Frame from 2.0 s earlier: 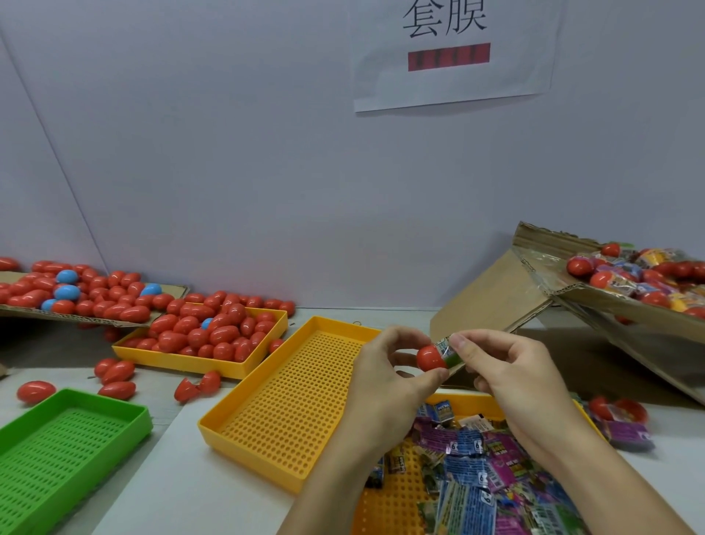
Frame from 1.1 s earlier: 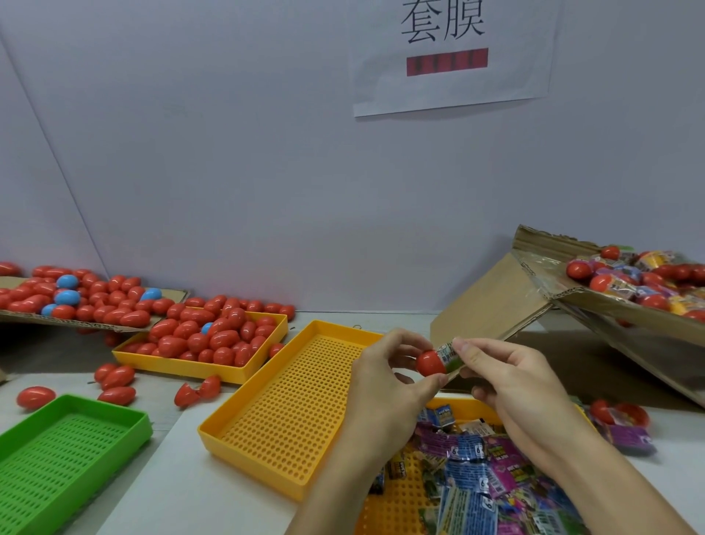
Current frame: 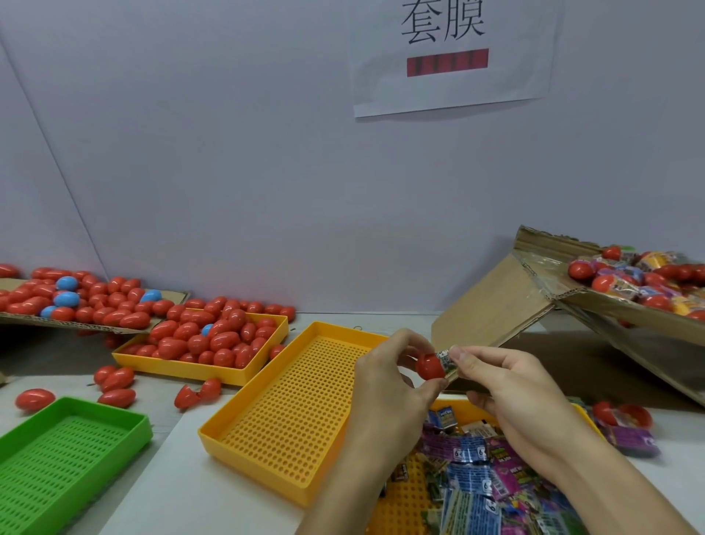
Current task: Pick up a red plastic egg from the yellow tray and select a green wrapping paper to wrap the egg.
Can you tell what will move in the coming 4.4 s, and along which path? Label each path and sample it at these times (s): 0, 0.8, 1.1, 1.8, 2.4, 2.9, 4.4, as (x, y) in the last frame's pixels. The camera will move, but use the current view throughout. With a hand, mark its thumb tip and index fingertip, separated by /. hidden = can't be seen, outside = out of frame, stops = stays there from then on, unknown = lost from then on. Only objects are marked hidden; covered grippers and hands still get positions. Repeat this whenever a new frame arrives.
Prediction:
red plastic egg: (431, 367) (432, 364) (419, 351) (429, 354) (419, 359) (432, 362) (425, 369)
green wrapper sleeve: (447, 361) (446, 359) (431, 339) (435, 341) (430, 344) (435, 350) (429, 357)
left hand: (453, 377)/(444, 357) (459, 369)/(455, 345) (443, 345)/(434, 337) (438, 344)/(429, 338) (443, 340)/(453, 368) (422, 331)/(455, 366) (409, 336)/(447, 365)
right hand: (453, 352)/(438, 352) (449, 343)/(442, 348) (447, 346)/(445, 336) (426, 374)/(436, 334) (423, 377)/(429, 340) (424, 374)/(424, 341) (416, 383)/(418, 348)

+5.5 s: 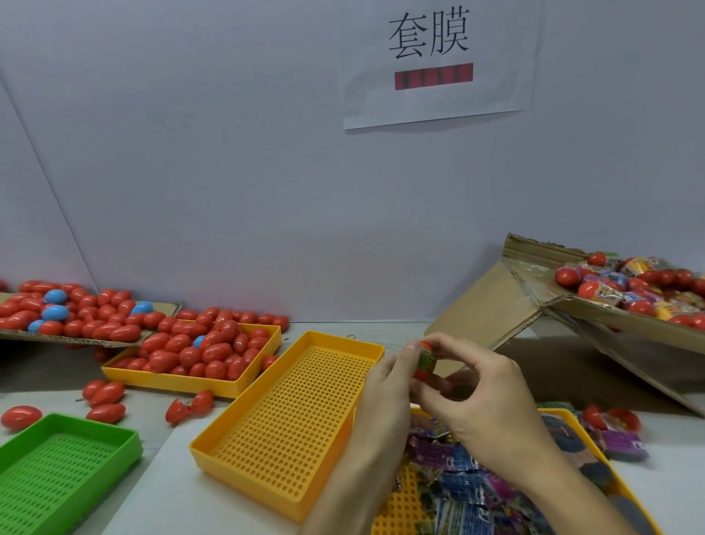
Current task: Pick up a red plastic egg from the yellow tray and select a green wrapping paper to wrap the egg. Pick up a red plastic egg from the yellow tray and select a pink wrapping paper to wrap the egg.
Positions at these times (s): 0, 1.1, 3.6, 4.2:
left hand: (413, 337)/(444, 356) (416, 341)/(445, 358) (266, 328)/(265, 326) (439, 328)/(409, 306)
right hand: (407, 381)/(408, 352) (421, 372)/(421, 339) (433, 375)/(413, 366) (444, 367)/(426, 356)

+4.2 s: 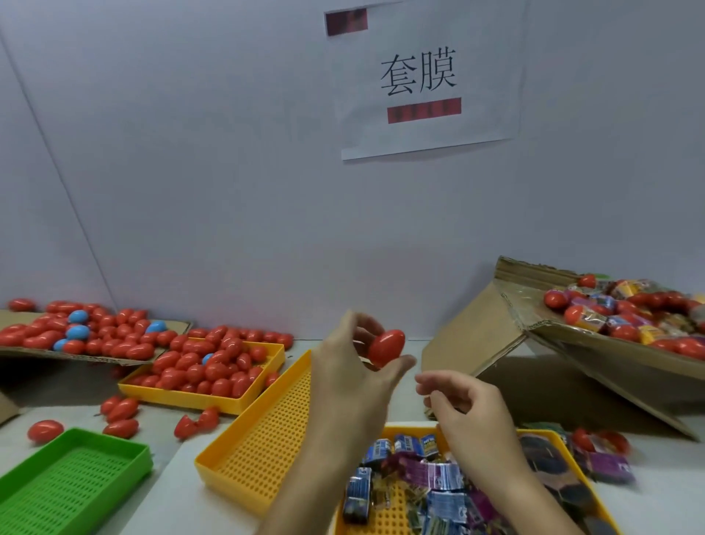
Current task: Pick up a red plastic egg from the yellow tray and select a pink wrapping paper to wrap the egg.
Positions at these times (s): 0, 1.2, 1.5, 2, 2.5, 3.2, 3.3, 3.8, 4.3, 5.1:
red plastic egg: (387, 347) (406, 380) (411, 380) (390, 378) (365, 373) (367, 377) (364, 376) (360, 381) (374, 402) (371, 400)
pink wrapper sleeve: hidden hidden hidden hidden hidden hidden hidden (411, 417) (416, 404) (410, 399)
left hand: (421, 354)/(392, 334) (415, 394)/(414, 371) (425, 395)/(405, 362) (405, 373)/(399, 375) (354, 365)/(388, 378) (384, 372)/(368, 364) (381, 371)/(367, 365) (378, 375)/(364, 370) (409, 388)/(412, 397) (398, 380)/(406, 381)
right hand: (432, 389)/(413, 378) (418, 381)/(409, 358) (423, 387)/(413, 355) (423, 369)/(412, 363) (416, 390)/(401, 396) (377, 455)/(405, 453) (371, 454)/(392, 436) (409, 399)/(404, 412) (420, 384)/(407, 387) (418, 376)/(397, 404)

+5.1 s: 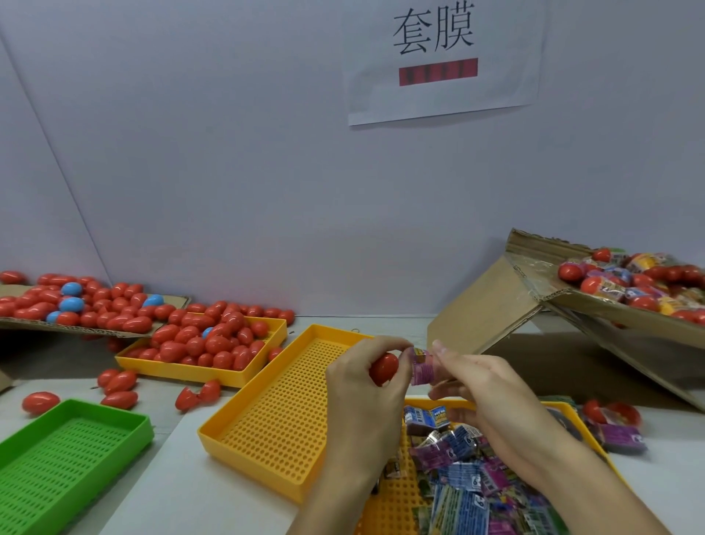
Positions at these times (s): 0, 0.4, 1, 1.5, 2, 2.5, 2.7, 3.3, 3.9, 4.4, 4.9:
red plastic egg: (383, 368) (390, 371) (392, 377) (382, 371) (373, 366) (376, 368) (378, 368) (385, 375) (382, 375) (403, 368) (411, 369)
pink wrapper sleeve: (424, 367) (430, 364) (432, 365) (425, 362) (420, 364) (419, 368) (422, 369) (431, 362) (424, 363) (450, 361) (449, 358)
left hand: (411, 349)/(421, 348) (421, 352)/(426, 349) (434, 370)/(435, 376) (424, 359)/(423, 366) (416, 354)/(414, 357) (416, 351)/(416, 358) (415, 348)/(422, 360) (426, 355)/(431, 368) (421, 355)/(426, 374) (423, 364)/(416, 352) (428, 371)/(434, 362)
right hand: (434, 343)/(411, 373) (434, 346)/(417, 361) (442, 346)/(422, 365) (443, 352)/(423, 364) (433, 344)/(413, 364) (428, 349)/(412, 358) (428, 349)/(416, 357) (438, 342)/(425, 353) (435, 352)/(421, 346) (459, 349)/(453, 347) (457, 347)/(450, 350)

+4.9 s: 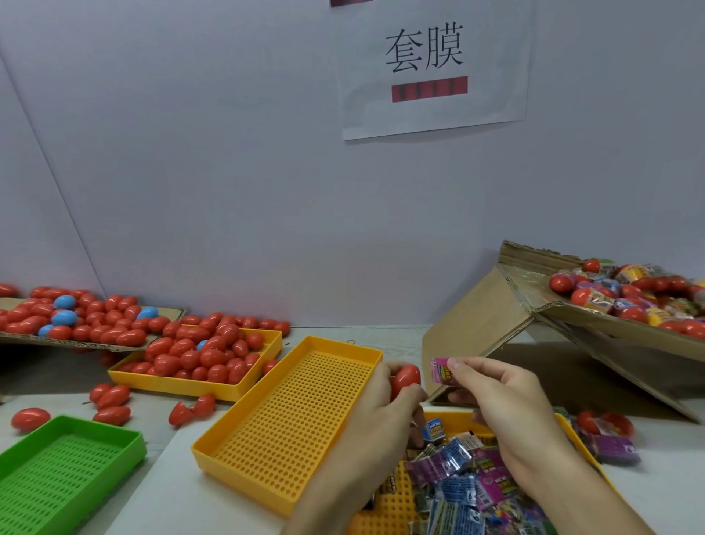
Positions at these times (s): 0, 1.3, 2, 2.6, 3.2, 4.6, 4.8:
pink wrapper sleeve: (443, 371) (420, 362) (426, 373) (436, 382) (430, 380) (404, 370) (410, 369)
left hand: (422, 384)/(428, 375) (408, 370)/(409, 369) (425, 386)/(412, 375) (433, 398)/(415, 375) (439, 391)/(420, 370) (424, 364)/(430, 388) (428, 363)/(431, 389)
right hand: (451, 359)/(444, 362) (429, 364)/(424, 359) (428, 370)/(426, 361) (436, 358)/(432, 364) (430, 362)/(426, 366) (399, 404)/(397, 356) (402, 394)/(404, 352)

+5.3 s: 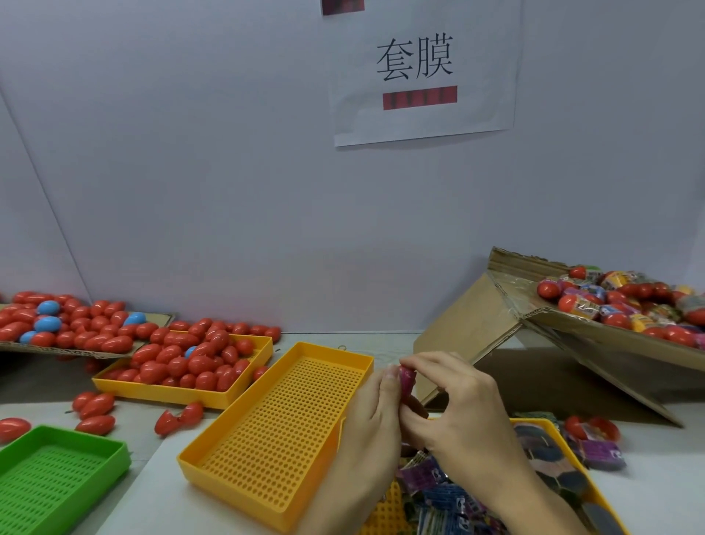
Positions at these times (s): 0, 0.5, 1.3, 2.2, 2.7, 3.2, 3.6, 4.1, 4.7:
red plastic egg: (404, 382) (403, 378) (404, 376) (406, 382) (403, 377) (406, 378) (405, 375) (381, 340) (602, 273)
pink wrapper sleeve: (407, 379) (403, 375) (405, 374) (406, 380) (405, 372) (406, 374) (405, 370) (497, 325) (602, 273)
left hand: (398, 363)/(425, 387) (384, 364)/(412, 378) (398, 356)/(426, 370) (395, 363)/(422, 383) (387, 359)/(433, 382) (400, 368)/(418, 371) (403, 375)/(415, 375) (394, 322)/(391, 336) (351, 302)/(362, 299)
right hand: (390, 398)/(391, 355) (390, 394)/(394, 353) (391, 395)/(393, 353) (394, 400)/(393, 355) (387, 397)/(394, 350) (396, 391)/(389, 354) (403, 382)/(388, 342) (399, 380)/(394, 361) (401, 393)/(390, 379)

